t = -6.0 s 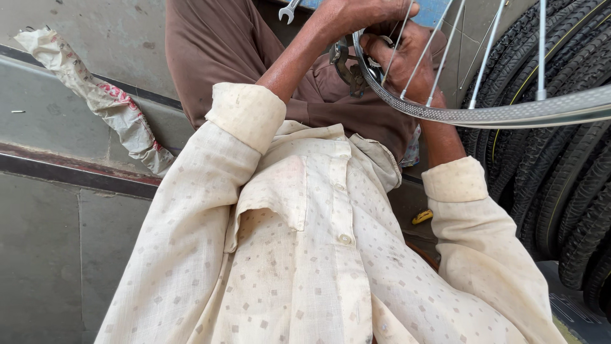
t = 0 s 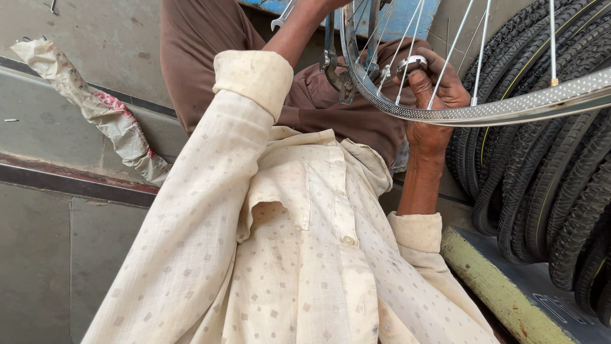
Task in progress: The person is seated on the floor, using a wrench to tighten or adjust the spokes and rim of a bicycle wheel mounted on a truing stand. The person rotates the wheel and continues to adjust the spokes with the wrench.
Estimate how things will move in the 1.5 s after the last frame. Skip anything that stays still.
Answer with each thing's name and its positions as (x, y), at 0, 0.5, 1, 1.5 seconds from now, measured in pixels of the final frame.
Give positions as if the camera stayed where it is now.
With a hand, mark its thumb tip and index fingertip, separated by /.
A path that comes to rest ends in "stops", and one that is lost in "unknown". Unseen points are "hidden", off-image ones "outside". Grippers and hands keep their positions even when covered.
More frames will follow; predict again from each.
round metal spoke wrench: (412, 63) (385, 49) (377, 60) (421, 63)
right hand: (414, 73)/(422, 53) (387, 55)/(401, 35) (382, 63)/(389, 53) (435, 61)/(432, 48)

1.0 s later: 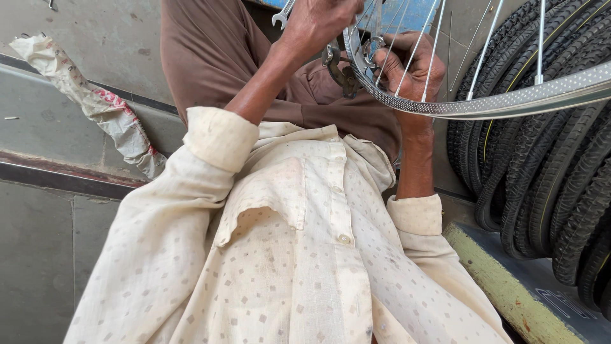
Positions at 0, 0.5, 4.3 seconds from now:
spoked bicycle wheel: hidden (469, 44) (506, 33)
round metal spoke wrench: (374, 50) (421, 53) hidden
right hand: (380, 53)/(387, 42) (435, 50)/(433, 36) outside

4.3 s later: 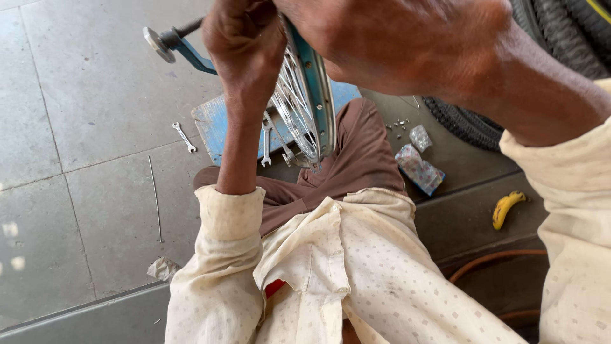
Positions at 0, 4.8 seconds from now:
spoked bicycle wheel: (304, 91) (322, 98)
left hand: (287, 12)/(271, 10) (286, 36)/(287, 21)

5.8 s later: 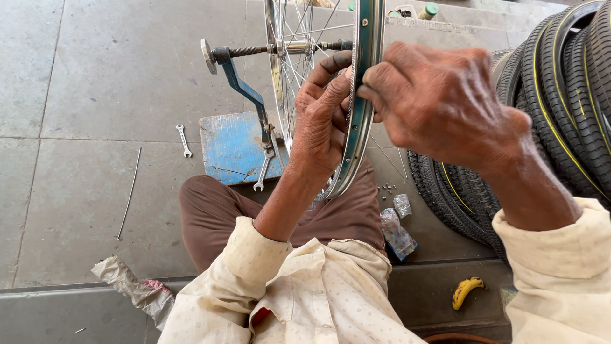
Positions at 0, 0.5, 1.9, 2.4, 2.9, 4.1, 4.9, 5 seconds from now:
spoked bicycle wheel: (320, 57) (316, 55) (316, 58) (327, 62) (361, 70) (311, 40) (297, 40) (301, 40)
left hand: (345, 75)/(349, 60) (351, 76)/(354, 61) (356, 79)/(359, 63) (350, 84)/(355, 70) (338, 82)/(349, 77) (315, 125)/(325, 147) (320, 109)/(324, 133) (316, 108)/(321, 132)
right hand: (364, 94)/(375, 79) (372, 101)/(376, 83) (370, 103)/(381, 88) (365, 115)/(373, 109) (370, 105)/(381, 97) (375, 146)/(381, 149) (360, 78)/(364, 74) (374, 75)/(374, 76)

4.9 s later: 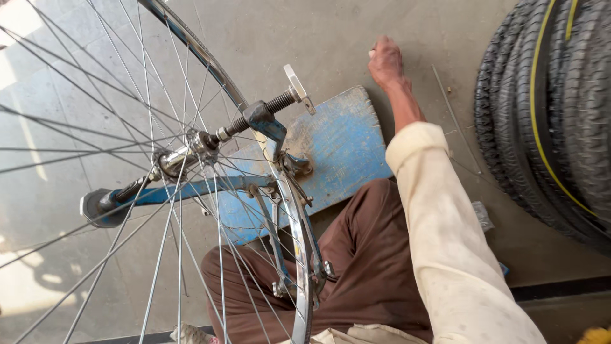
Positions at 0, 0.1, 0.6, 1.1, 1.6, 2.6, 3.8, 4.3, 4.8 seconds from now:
spoked bicycle wheel: (181, 158) (181, 161) (125, 336) outside outside outside outside outside outside
left hand: (240, 282)/(278, 277) (224, 301)/(267, 289) outside outside outside outside outside outside outside
right hand: (367, 54)/(373, 44) (383, 54)/(383, 55) outside unknown

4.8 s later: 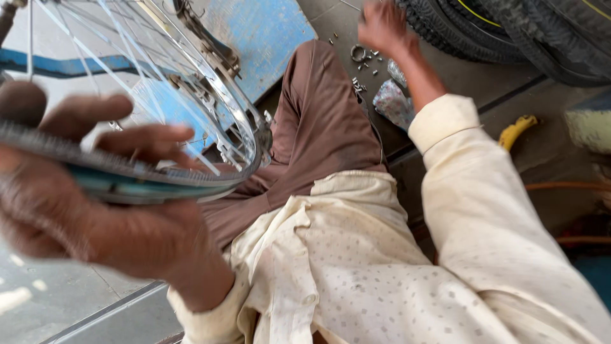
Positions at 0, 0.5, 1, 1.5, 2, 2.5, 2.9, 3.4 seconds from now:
spoked bicycle wheel: (134, 86) (121, 29) outside outside (57, 23) (65, 34) (60, 40) (53, 52)
small brass spoke nipple: hidden hidden hidden hidden outside (418, 34) (199, 84) (143, 75)
left hand: (9, 151)/(51, 99) (28, 177)/(81, 150) (41, 144)/(92, 135) (62, 140)/(112, 131) (85, 122)/(121, 91) (121, 79)/(109, 9) (121, 63)/outside (132, 56)/outside

